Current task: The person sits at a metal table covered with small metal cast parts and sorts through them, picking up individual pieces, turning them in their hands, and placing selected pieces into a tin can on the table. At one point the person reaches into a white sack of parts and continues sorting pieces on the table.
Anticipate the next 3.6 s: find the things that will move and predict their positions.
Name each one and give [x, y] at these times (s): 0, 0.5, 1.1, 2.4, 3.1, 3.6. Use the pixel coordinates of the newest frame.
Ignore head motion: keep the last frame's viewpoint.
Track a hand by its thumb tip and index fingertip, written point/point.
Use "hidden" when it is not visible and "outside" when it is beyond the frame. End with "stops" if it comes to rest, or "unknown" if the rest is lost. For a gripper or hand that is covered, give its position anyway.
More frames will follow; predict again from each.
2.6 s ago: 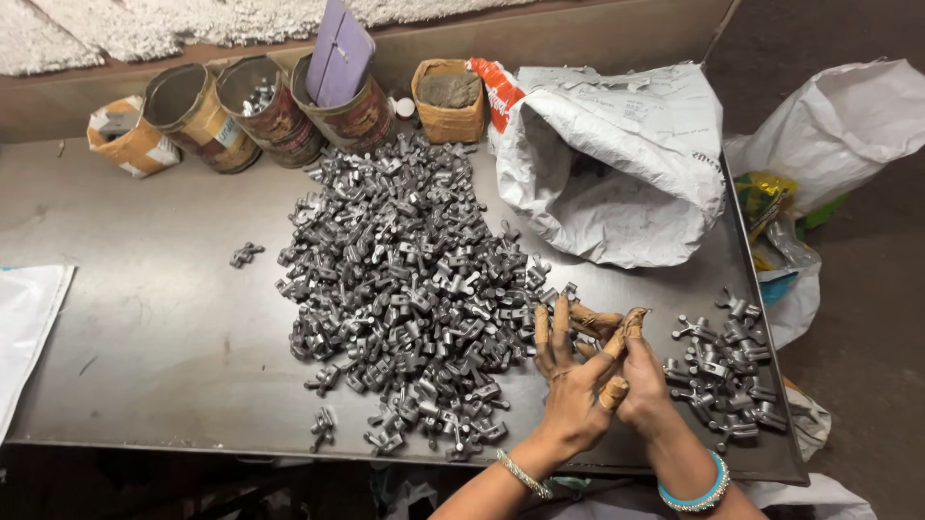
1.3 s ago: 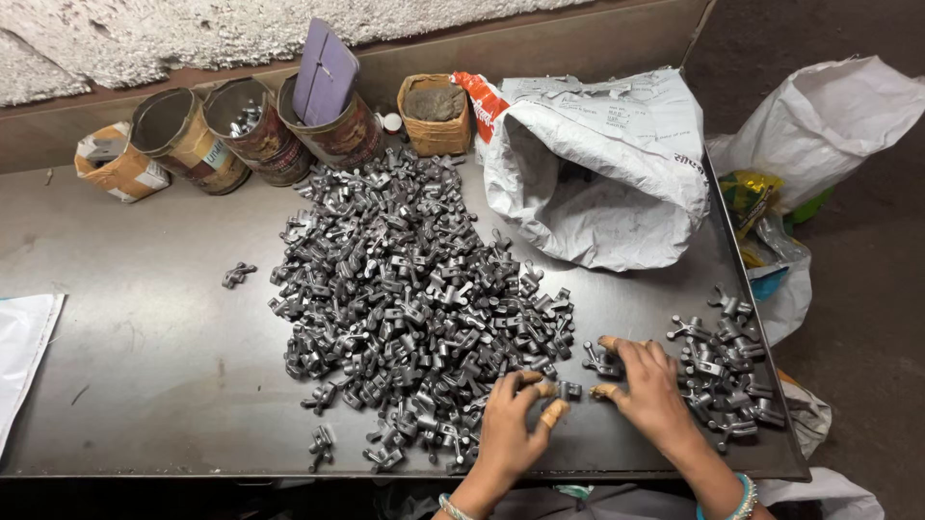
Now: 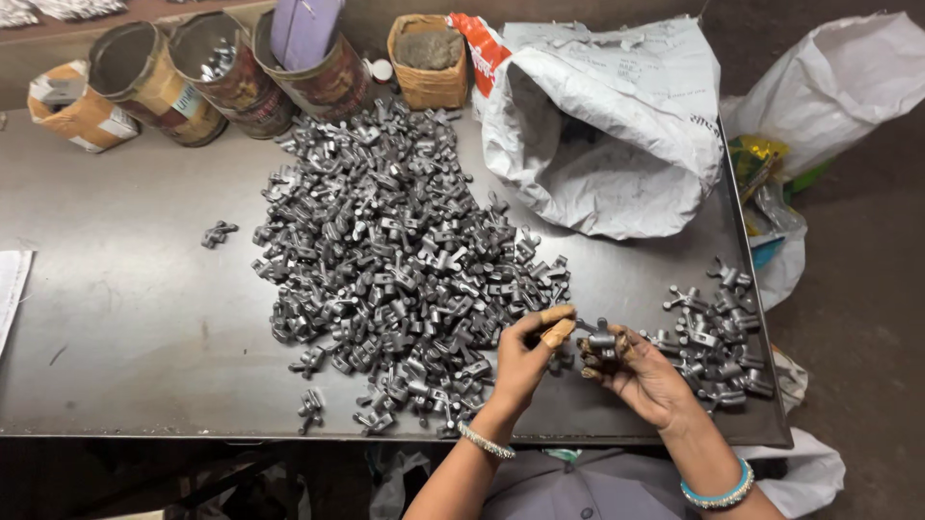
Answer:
white woven sack with red label: [597, 126] [597, 126] [597, 126] [603, 132] [585, 104] [592, 130]
left hand: [571, 330]/[572, 310] [579, 331]/[583, 314] [557, 271]/[554, 247] [579, 226]/[583, 209] [679, 142]/[705, 100] [604, 238]/[612, 211]
right hand: [625, 339]/[607, 328] [626, 342]/[606, 332] [611, 254]/[614, 219] [692, 275]/[714, 258] [673, 303]/[665, 280] [668, 307]/[694, 287]

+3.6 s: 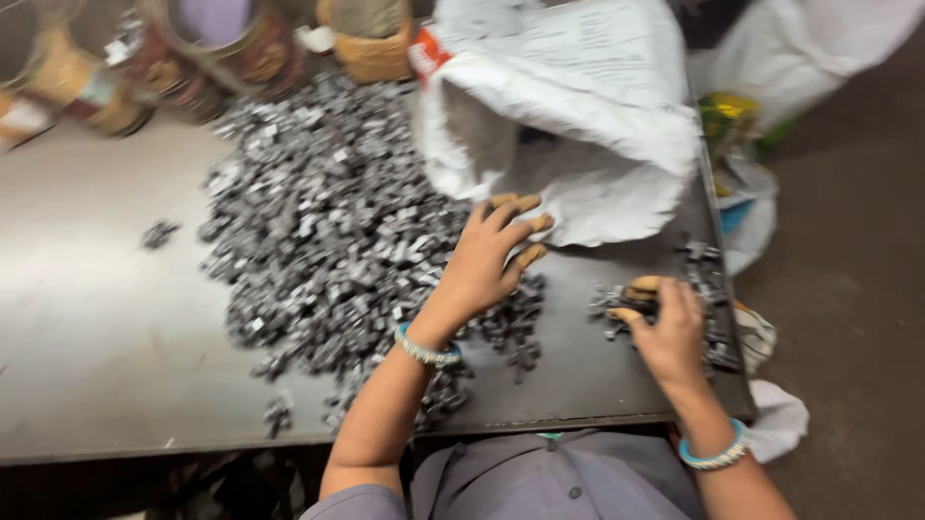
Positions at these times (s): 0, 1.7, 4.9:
left hand: [541, 252]/[546, 223] [518, 398]/[507, 393] [354, 412]/[293, 365]
right hand: [620, 309]/[644, 289] [560, 325]/[555, 301] unknown

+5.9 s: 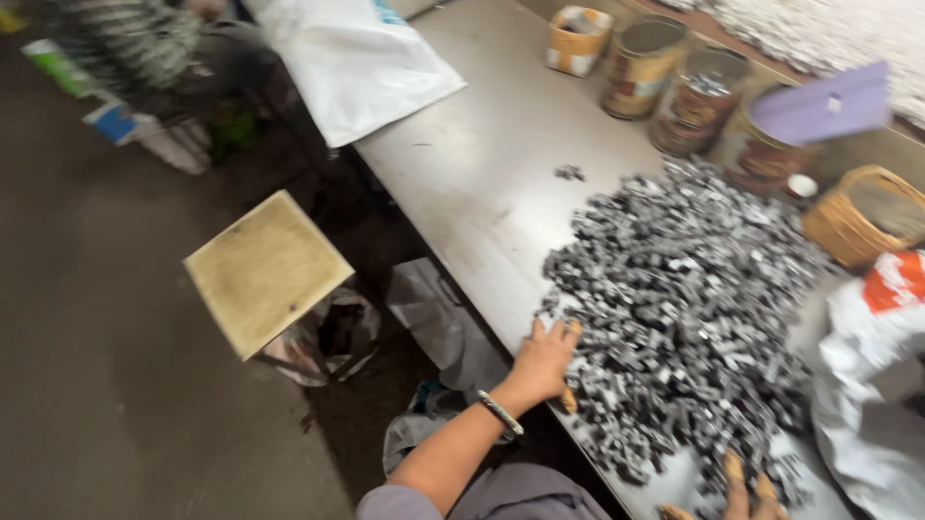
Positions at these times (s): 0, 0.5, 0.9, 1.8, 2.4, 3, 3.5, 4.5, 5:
small metal cast part: hidden hidden hidden hidden hidden hidden [728, 451] outside outside
left hand: [562, 390]/[574, 324] [559, 391]/[574, 331] [591, 409]/[601, 354] [601, 409]/[635, 387] [605, 401]/[632, 370] [695, 467]/[708, 423] [697, 474]/[716, 431] outside/[730, 519] [696, 487]/[687, 484]
right hand: [675, 501]/[738, 453] outside/[734, 468] [666, 516]/[719, 471] [636, 428]/[638, 393] [638, 455]/[665, 418] [751, 480]/[781, 441] [736, 475]/[758, 445] outside outside

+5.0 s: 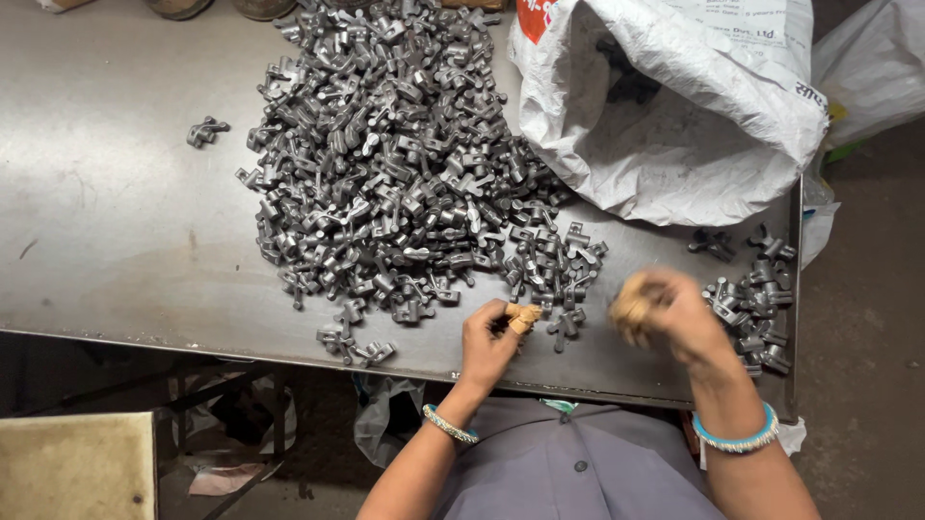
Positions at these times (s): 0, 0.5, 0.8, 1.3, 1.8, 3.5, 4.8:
small metal cast part: [565, 326] [564, 342] [581, 339] [582, 343] hidden hidden hidden
left hand: [531, 315]/[526, 316] [537, 317]/[534, 295] [555, 338]/[554, 302] [559, 341]/[555, 303] [541, 324]/[533, 294] outside outside
right hand: [618, 312]/[617, 301] [568, 356]/[571, 326] [592, 345]/[594, 328] [589, 346]/[585, 335] [562, 315]/[578, 281] [556, 237]/[590, 186] [575, 255]/[597, 225]

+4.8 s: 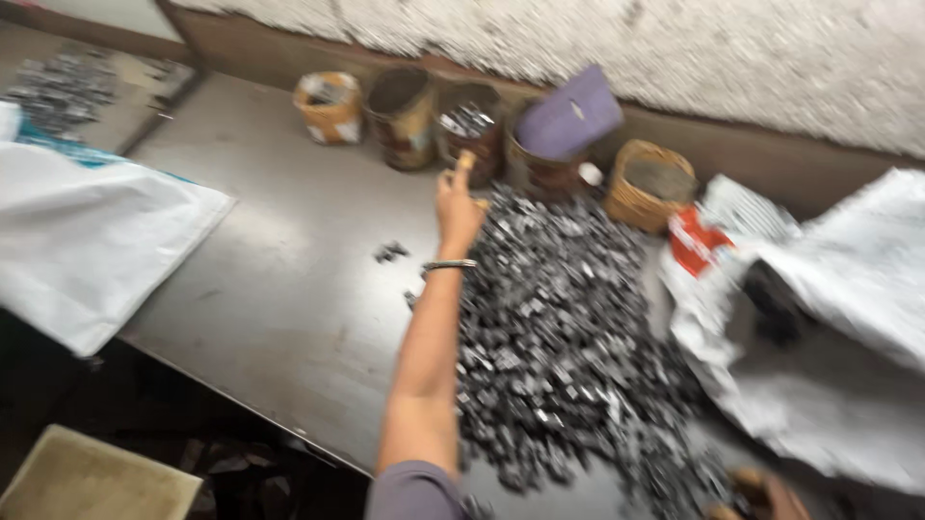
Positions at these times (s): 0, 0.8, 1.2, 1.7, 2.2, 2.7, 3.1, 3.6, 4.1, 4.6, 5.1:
small metal cast part: hidden [739, 499] [739, 499] [739, 499] outside outside outside outside hidden hidden hidden
left hand: [488, 194]/[471, 138] outside/[719, 511] outside outside outside/[663, 495] outside/[671, 518] outside outside outside/[664, 515] outside/[680, 502] outside
right hand: [708, 499]/[736, 473] outside outside outside outside/[732, 514] outside outside outside outside/[761, 507] outside outside

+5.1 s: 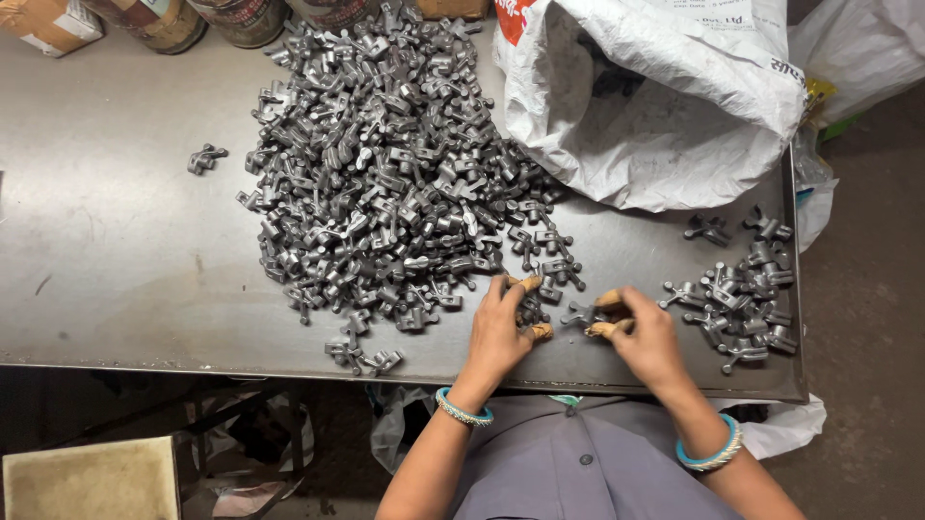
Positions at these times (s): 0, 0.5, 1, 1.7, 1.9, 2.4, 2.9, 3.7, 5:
small metal cast part: [582, 315] [597, 318] [592, 319] [747, 289] [752, 291] [680, 255] [662, 250] stops
left hand: [542, 331]/[531, 284] [536, 328]/[527, 289] [538, 329]/[527, 297] [536, 325]/[521, 272] [532, 320]/[525, 265] unknown
right hand: [598, 326]/[602, 303] [614, 324]/[605, 312] [608, 323]/[599, 315] [735, 300]/[764, 283] [743, 300]/[770, 287] [677, 270]/[695, 257] [665, 303]/[681, 285] [662, 324]/[666, 310] [597, 320]/[593, 286]

